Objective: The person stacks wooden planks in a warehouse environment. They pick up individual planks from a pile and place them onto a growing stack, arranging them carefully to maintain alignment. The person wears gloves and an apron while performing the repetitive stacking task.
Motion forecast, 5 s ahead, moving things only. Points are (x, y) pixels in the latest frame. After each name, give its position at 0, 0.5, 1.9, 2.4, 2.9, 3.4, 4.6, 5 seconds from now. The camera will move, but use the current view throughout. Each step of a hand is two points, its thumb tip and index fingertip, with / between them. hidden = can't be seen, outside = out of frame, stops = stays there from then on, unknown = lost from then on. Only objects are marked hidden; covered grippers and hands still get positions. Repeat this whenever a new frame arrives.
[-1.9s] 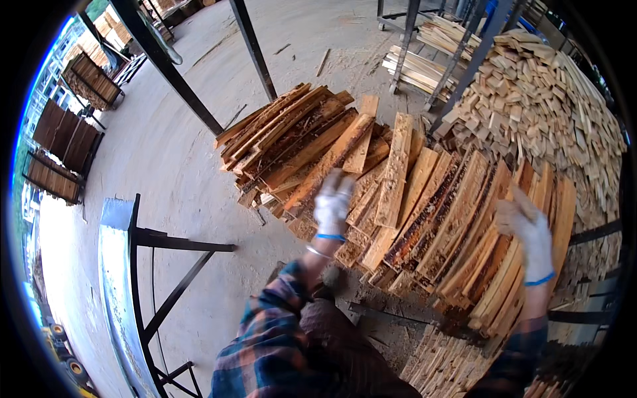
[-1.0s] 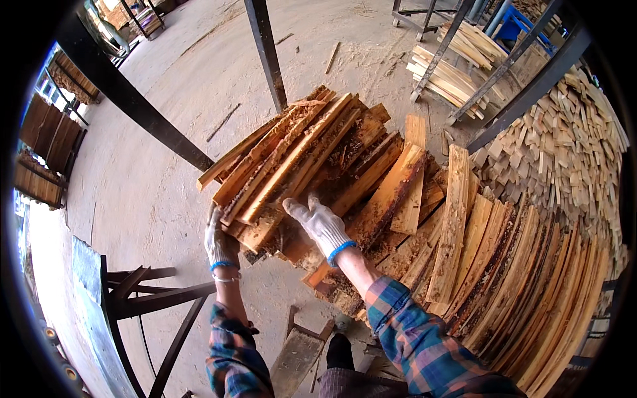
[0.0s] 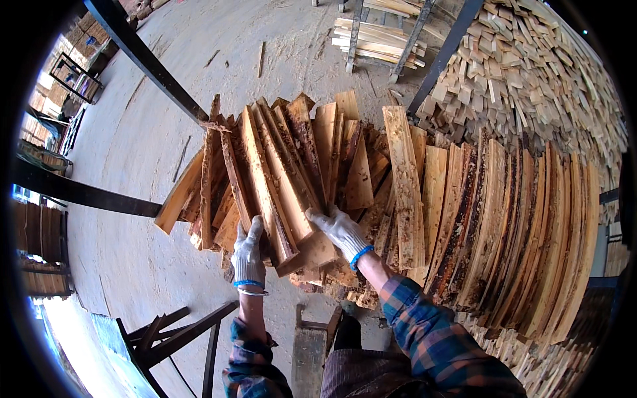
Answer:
bundle of bark-edged planks: (284, 184) (301, 225) (580, 241) (574, 232) (580, 225) (570, 245) stops
small bundle of reddish planks: hidden hidden hidden hidden (320, 192) (320, 192) (374, 254) (404, 285)
left hand: (255, 220)/(256, 218) (306, 298)/(293, 292) (595, 259)/(583, 235) (598, 252)/(595, 229) (597, 251)/(596, 235) (285, 243)/(263, 238) (345, 285)/(349, 276) (370, 294)/(357, 275)
right hand: (307, 215)/(329, 205) (351, 280)/(358, 248) (590, 266)/(590, 252) (578, 263)/(573, 257) (585, 267)/(589, 257) (452, 249)/(455, 219) (402, 288)/(395, 270) (423, 340)/(416, 312)

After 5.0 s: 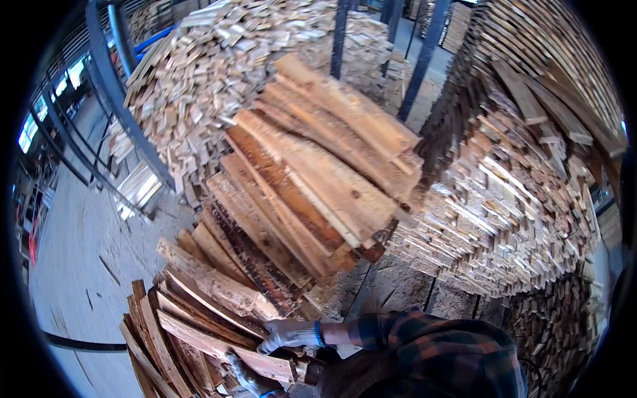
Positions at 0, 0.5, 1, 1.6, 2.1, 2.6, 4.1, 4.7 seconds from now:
small bundle of reddish planks: (227, 333) (322, 126) (315, 146) (275, 173) stops
bundle of sawdust-covered planks: hidden hidden (207, 305) (198, 297) (200, 300) (209, 308) (212, 305) (240, 334)
left hand: (232, 352)/(225, 348) (314, 163)/(290, 163) (294, 197)/(284, 198) (205, 371)/(200, 380) (225, 375)/(226, 372) (214, 388)/(221, 384) (204, 341)/(209, 340) (242, 371)/(243, 366)
right hand: (258, 352)/(257, 336) (326, 148)/(321, 117) (356, 153)/(349, 116) (241, 301)/(228, 270) (238, 324)/(237, 289) (239, 324)/(233, 286) (230, 333)/(250, 329) (266, 353)/(273, 347)

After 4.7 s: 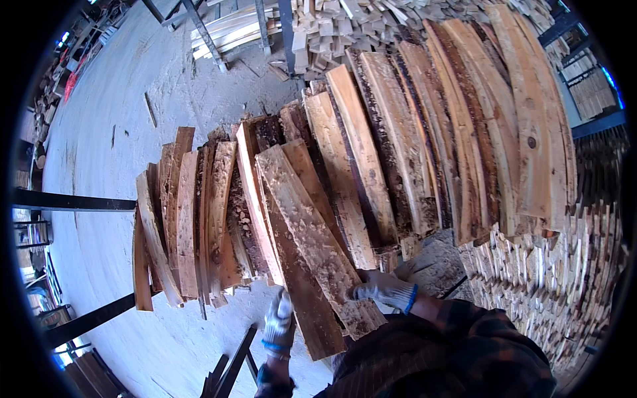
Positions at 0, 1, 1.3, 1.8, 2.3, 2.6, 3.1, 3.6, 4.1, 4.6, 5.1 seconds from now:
bundle of sawdust-covered planks: (307, 244) (592, 139) (557, 122) (555, 121) (550, 115) (552, 117) (547, 141) hidden hidden hidden hidden
weathered wooden bench: (324, 347) (324, 347) (324, 347) (324, 347) (324, 347) (324, 347) (324, 347) (324, 347) (344, 374) outside (460, 327)
left hand: (283, 288)/(284, 280) (590, 128)/(555, 84) (552, 119)/(523, 87) (552, 116)/(517, 87) (549, 111)/(521, 89) (558, 115)/(527, 90) (539, 111)/(539, 85) (479, 314)/(468, 319) (441, 328)/(436, 330) (433, 348)/(431, 349) (450, 326)/(442, 326)
right hand: (343, 289)/(342, 278) (597, 166)/(586, 145) (580, 148)/(566, 133) (577, 136)/(567, 123) (569, 132)/(561, 124) (573, 141)/(562, 134) (494, 313)/(498, 306) (370, 387)/(359, 389) (340, 375)/(335, 369) (390, 396)/(379, 392) (429, 356)/(422, 353)

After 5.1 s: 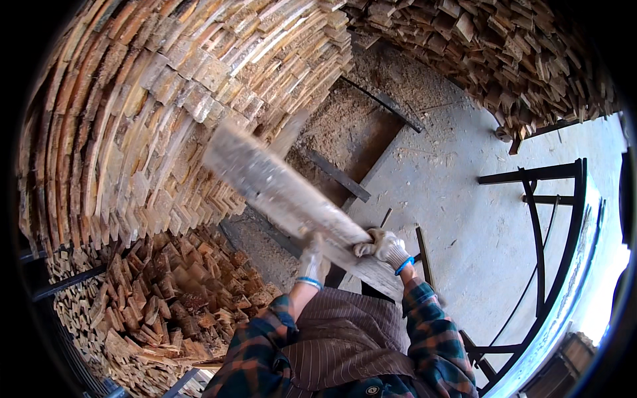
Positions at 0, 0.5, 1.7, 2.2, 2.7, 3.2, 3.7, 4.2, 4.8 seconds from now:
weathered wooden bench: (309, 214) (347, 253) (364, 194) (354, 192) (352, 198) stops
left hand: (311, 234)/(321, 231) (275, 262)/(292, 250) (302, 243)/(311, 223) (292, 230)/(307, 218) (272, 249)/(285, 246) (76, 89)/(79, 89) outside outside unknown
right hand: (360, 249)/(370, 235) (358, 241)/(365, 229) (341, 157)/(340, 159) (328, 161)/(326, 155) (368, 162)/(361, 149) outside unknown

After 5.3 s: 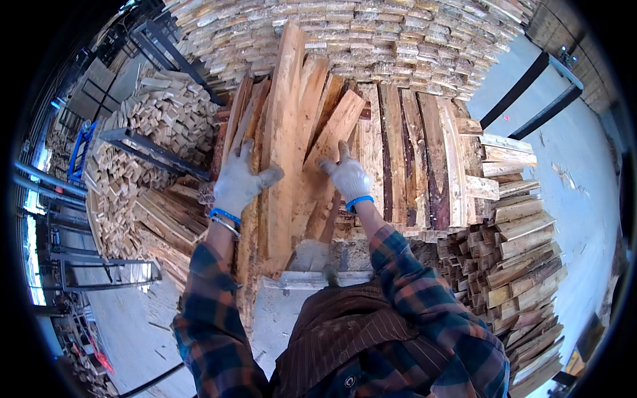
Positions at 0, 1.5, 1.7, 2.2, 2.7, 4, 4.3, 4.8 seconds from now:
pale wide plank: hidden (255, 197) (319, 181) (460, 179) (469, 172) (483, 161) stops
plank with dark bark edge: (283, 144) (298, 194) (356, 174) (431, 175) (411, 178) (419, 177) (427, 160) (426, 127)
long tan plank: hidden (386, 161) (386, 161) (386, 161) (386, 161) (377, 162) (354, 162) (301, 118)
bunch of long rough planks: (294, 164) hidden hidden (284, 147) stops
left hand: (282, 176)/(243, 142) (249, 152)/(254, 151) (302, 135)/(304, 131) (446, 161)/(436, 153) (383, 182)/(354, 162) (387, 185)/(365, 160) (361, 173)/(338, 149) (306, 162)/(292, 120)
right hand: (318, 160)/(347, 143) (303, 212)/(300, 201) (373, 184)/(363, 172) (464, 183)/(452, 175) (470, 167)/(471, 174) (424, 172)/(441, 149) (430, 177)/(436, 152) (434, 138)/(422, 121)

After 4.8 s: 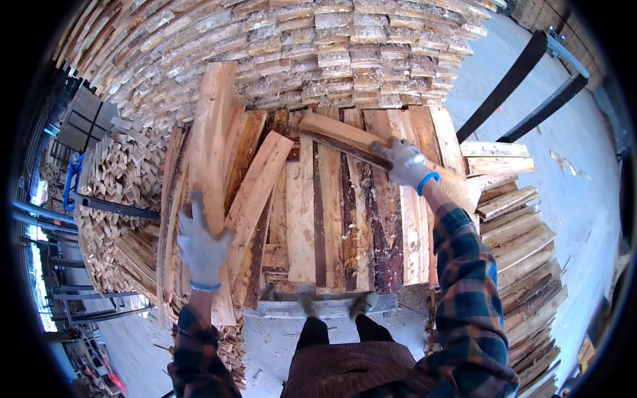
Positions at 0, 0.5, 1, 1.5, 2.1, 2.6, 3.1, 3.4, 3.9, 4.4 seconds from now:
plank with dark bark edge: (383, 154) (385, 123) (381, 119) stops
long tan plank: (209, 184) (207, 167) (280, 214) (391, 238) (386, 234) (384, 225) (378, 223) (383, 225) stops
left hand: (224, 231)/(196, 191) (215, 240)/(185, 201) (303, 240)/(273, 201) (285, 303)/(289, 296) (237, 289)/(250, 279) (236, 279)/(247, 275) (273, 305)/(274, 297) (139, 309)/(142, 291) (183, 248)/(172, 232) (166, 231)/(157, 219)
right hand: (395, 168)/(379, 147) (378, 133)/(357, 116) (301, 191)/(302, 169) (401, 257)/(380, 228) (354, 252)/(336, 231) (349, 251)/(339, 228) (327, 236)/(339, 204) (265, 230)/(288, 201) (251, 243)/(270, 220) (265, 226)/(269, 207)

